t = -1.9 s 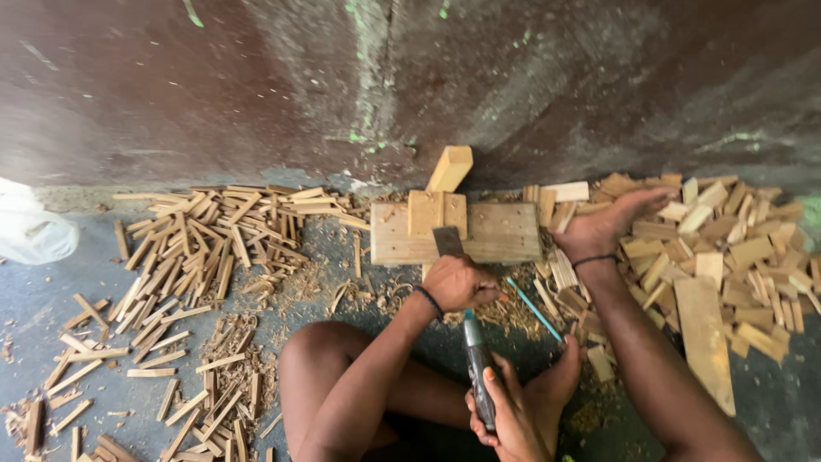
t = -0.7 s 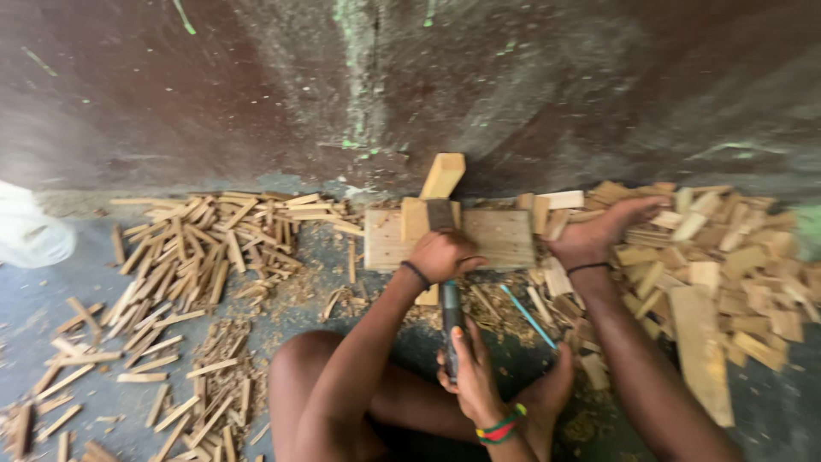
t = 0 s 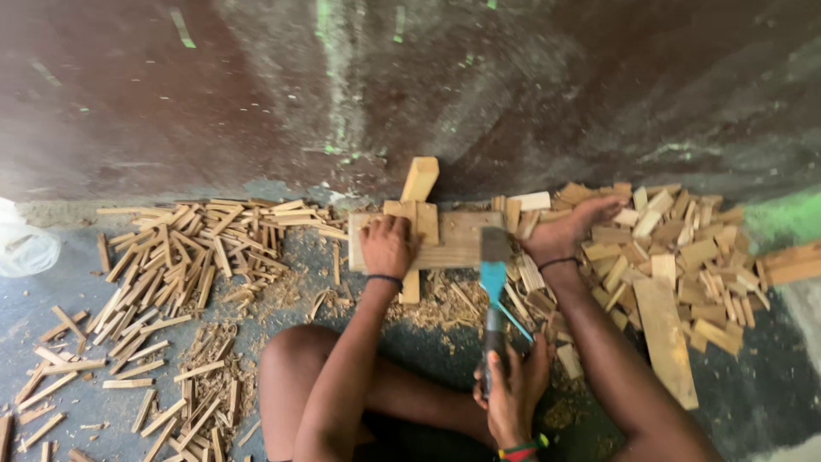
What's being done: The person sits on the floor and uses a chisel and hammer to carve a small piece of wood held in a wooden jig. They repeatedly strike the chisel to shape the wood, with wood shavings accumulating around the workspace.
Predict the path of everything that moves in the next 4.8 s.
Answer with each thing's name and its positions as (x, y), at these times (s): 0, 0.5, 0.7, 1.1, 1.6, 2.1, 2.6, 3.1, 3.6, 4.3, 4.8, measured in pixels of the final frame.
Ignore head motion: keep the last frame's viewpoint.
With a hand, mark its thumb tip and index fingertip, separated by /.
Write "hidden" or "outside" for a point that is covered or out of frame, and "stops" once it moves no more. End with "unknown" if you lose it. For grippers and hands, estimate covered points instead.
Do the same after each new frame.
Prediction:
wide chisel with teal blade and dark handle: (494, 309) (480, 310) (489, 305) (485, 317) (481, 311) (478, 304) (468, 298) (468, 298) (475, 307) (475, 302) (470, 298)
thin wooden strip: (414, 218) (401, 236) (380, 266) hidden hidden hidden hidden hidden hidden hidden hidden
left hand: (420, 235)/(405, 227) (386, 250)/(387, 248) (362, 286)/(358, 279) (186, 435)/(177, 426) outside (206, 295)/(201, 287) (227, 232)/(227, 216) (196, 275)/(202, 259) (278, 213)/(286, 210) (275, 231)/(275, 219) (274, 217)/(275, 217)
right hand: (579, 194)/(633, 197) (608, 183)/(617, 208) (637, 200)/(622, 212) (587, 180)/(618, 212) (573, 182)/(626, 204) (594, 187)/(605, 220) (560, 175)/(606, 197) (551, 179)/(605, 196) (599, 195)/(608, 209) stops

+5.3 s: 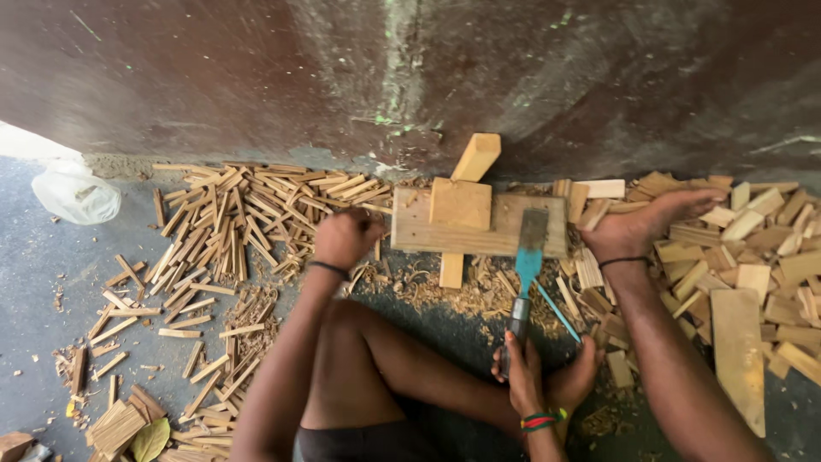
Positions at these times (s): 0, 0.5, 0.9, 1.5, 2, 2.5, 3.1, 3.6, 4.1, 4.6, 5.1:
wide chisel with teal blade and dark handle: (523, 293) (533, 293) (528, 297) (526, 302) (526, 297) (524, 300) (524, 298) (537, 303) (505, 323) (499, 321) (495, 314)
left hand: (382, 224)/(374, 225) (476, 212)/(462, 217) (471, 202)/(455, 212) (477, 230)/(465, 232) (480, 222)/(460, 211) (483, 227)/(461, 196) (466, 224)/(456, 203) (470, 230)/(457, 189) (549, 307)/(534, 297) (544, 302)/(530, 297) (535, 297)/(528, 292)
right hand: (638, 169)/(708, 197) (657, 172)/(733, 191) (732, 207)/(706, 208) (587, 194)/(733, 193) (689, 188)/(717, 199) (612, 187)/(726, 197) (723, 197)/(711, 202) (582, 188)/(721, 191) (589, 180)/(722, 192) (589, 184)/(729, 193) (673, 171)/(713, 202)

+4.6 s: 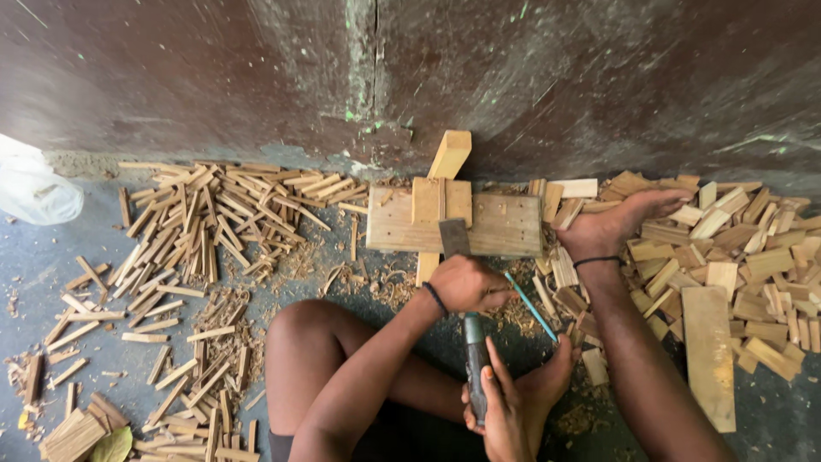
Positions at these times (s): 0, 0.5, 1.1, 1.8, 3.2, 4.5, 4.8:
wide chisel with teal blade and dark handle: (471, 318) (467, 312) (447, 285) (485, 321) (463, 308) (472, 306) (471, 307)
left hand: (515, 300)/(502, 294) (506, 295)/(500, 289) (493, 257)/(487, 253) (534, 305)/(514, 298) (506, 286)/(491, 285) (517, 292)/(502, 282) (510, 286)/(501, 278)
right hand: (561, 182)/(695, 193) (641, 170)/(682, 202) (601, 184)/(705, 205) (594, 170)/(679, 207) (672, 178)/(676, 205) (544, 190)/(668, 195) (682, 185)/(663, 208)

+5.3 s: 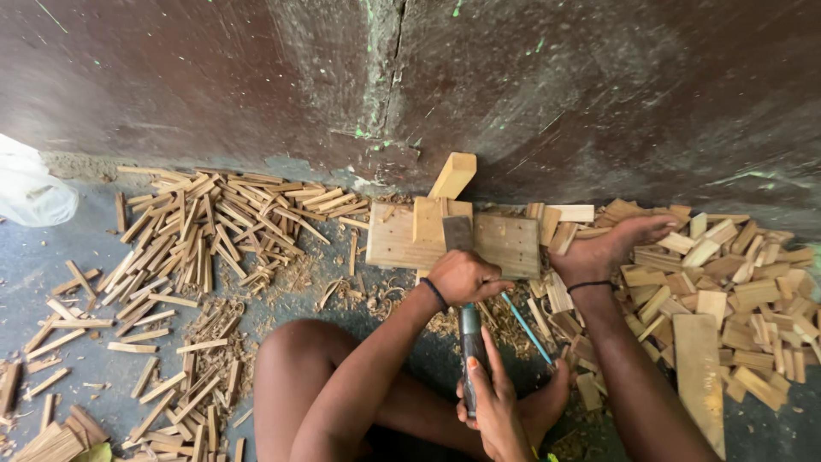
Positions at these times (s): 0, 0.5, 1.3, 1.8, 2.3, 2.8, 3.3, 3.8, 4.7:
wide chisel with teal blade and dark handle: (468, 312) (459, 299) (511, 327) (507, 323) (508, 322) (521, 340) (504, 341) (494, 345) (484, 342)
thin wooden strip: (444, 209) (447, 218) (451, 232) (451, 227) stops
left hand: (509, 288)/(488, 287) (502, 275)/(492, 270) (443, 245)/(440, 218) (442, 251)/(444, 226) (447, 246)/(437, 224) (446, 250)/(443, 216) (450, 247)/(446, 221) (445, 247)/(438, 212) (444, 246)/(438, 216)
right hand: (577, 202)/(675, 227) (661, 224)/(698, 245) (694, 237)/(667, 242) (672, 219)/(678, 231) (665, 215)/(666, 234) (673, 212)/(671, 234) (669, 213)/(666, 235) (638, 205)/(678, 231) (552, 220)/(684, 225)

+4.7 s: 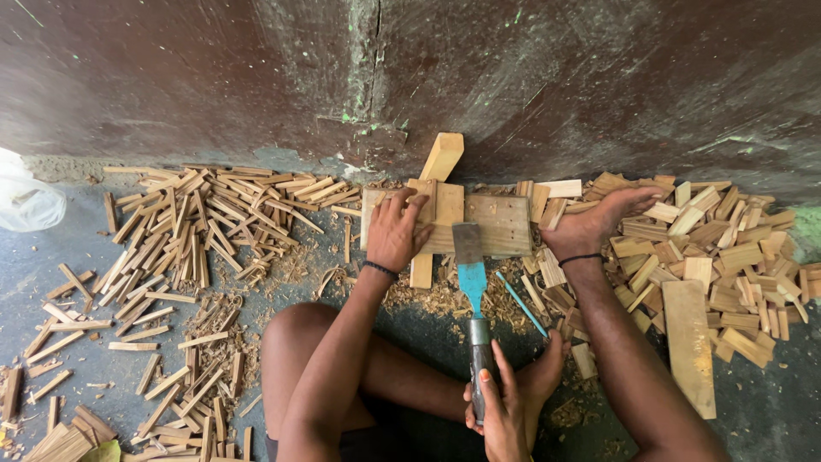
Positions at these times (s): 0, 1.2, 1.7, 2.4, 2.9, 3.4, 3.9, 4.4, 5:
wide chisel with teal blade and dark handle: (477, 318) (461, 313) (456, 309) (444, 273) (471, 314) (461, 318) (463, 323) (462, 320) (455, 308)
left hand: (431, 227)/(423, 197) (498, 285)/(469, 279) (490, 277)/(474, 271) (487, 254)/(473, 238) (513, 306)/(490, 295) (500, 299)/(477, 296) (502, 303)/(481, 302) (497, 299)/(487, 296) (488, 287)/(480, 285)
right hand: (535, 193)/(661, 188) (577, 166)/(657, 195) (573, 177)/(658, 181) (591, 172)/(650, 196) (541, 184)/(648, 195) (536, 191)/(654, 186) (533, 186)/(658, 182) (555, 176)/(664, 186) (661, 182)/(652, 198)

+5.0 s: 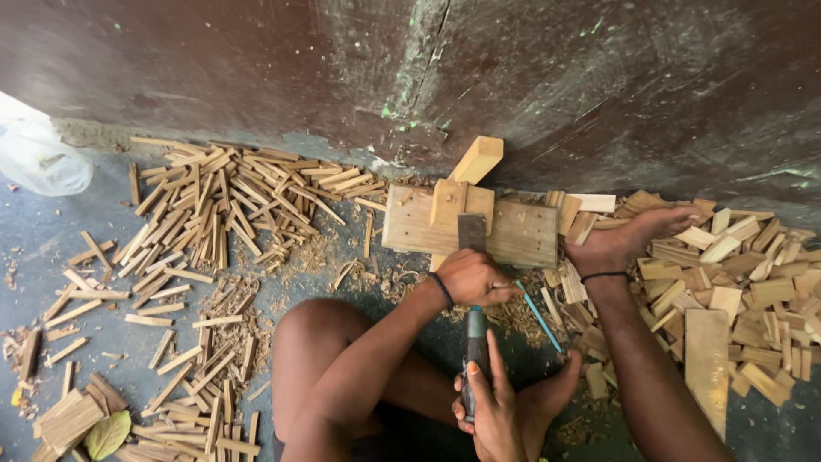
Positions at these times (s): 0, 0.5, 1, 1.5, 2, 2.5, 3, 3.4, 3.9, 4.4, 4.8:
wide chisel with teal blade and dark handle: (476, 313) (468, 274) (501, 304) (500, 328) (489, 331) (486, 330) (480, 326) (480, 326) (481, 320) (476, 317) (478, 281)
left hand: (514, 296)/(504, 293) (506, 265)/(495, 257) (543, 300)/(528, 287) (538, 319)/(520, 308) (528, 320)/(515, 311) (524, 312)/(507, 306) (516, 306)/(495, 300) (518, 302)/(493, 295) (515, 301)/(490, 294) (508, 294)/(490, 293) (510, 262)/(492, 261)
right hand: (713, 210)/(694, 222) (641, 217)/(662, 216) (506, 357)/(514, 327) (499, 378)/(509, 345) (491, 383)/(504, 349) (495, 381)/(505, 347) (478, 378)/(496, 346) (479, 372)/(497, 340) (478, 371)/(494, 343) (470, 352)/(490, 323) (473, 333)/(489, 307)

